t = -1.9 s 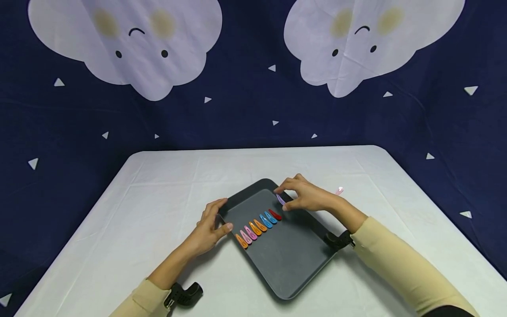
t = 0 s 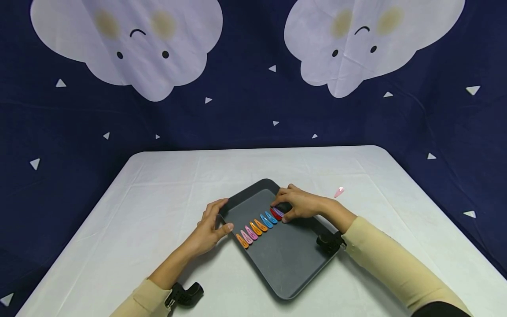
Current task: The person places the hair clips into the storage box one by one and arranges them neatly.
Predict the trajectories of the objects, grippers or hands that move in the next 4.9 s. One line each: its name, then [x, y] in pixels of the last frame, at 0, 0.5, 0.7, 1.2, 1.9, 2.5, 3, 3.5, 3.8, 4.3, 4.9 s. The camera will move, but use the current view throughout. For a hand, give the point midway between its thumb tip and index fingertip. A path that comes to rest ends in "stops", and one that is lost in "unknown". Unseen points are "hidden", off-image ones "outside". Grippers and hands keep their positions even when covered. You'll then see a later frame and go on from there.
right hand: [277, 215] [278, 208] [281, 199] [297, 180] [322, 177] [334, 183] [336, 190] stops

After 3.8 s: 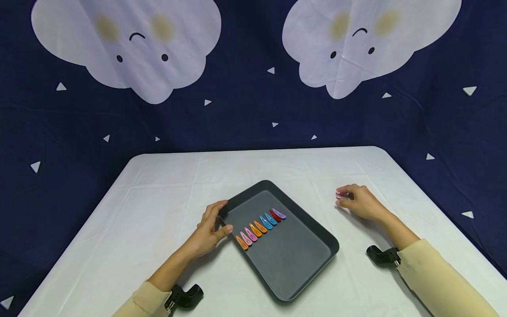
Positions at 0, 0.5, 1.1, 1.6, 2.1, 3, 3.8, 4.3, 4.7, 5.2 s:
light pink hair clip: [339, 194] [339, 192] [338, 193] [334, 192] [317, 186] [284, 193] [281, 204] [282, 208] stops
right hand: [338, 196] [341, 192] [338, 193] [335, 190] [318, 187] [284, 194] [280, 204] [281, 208] stops

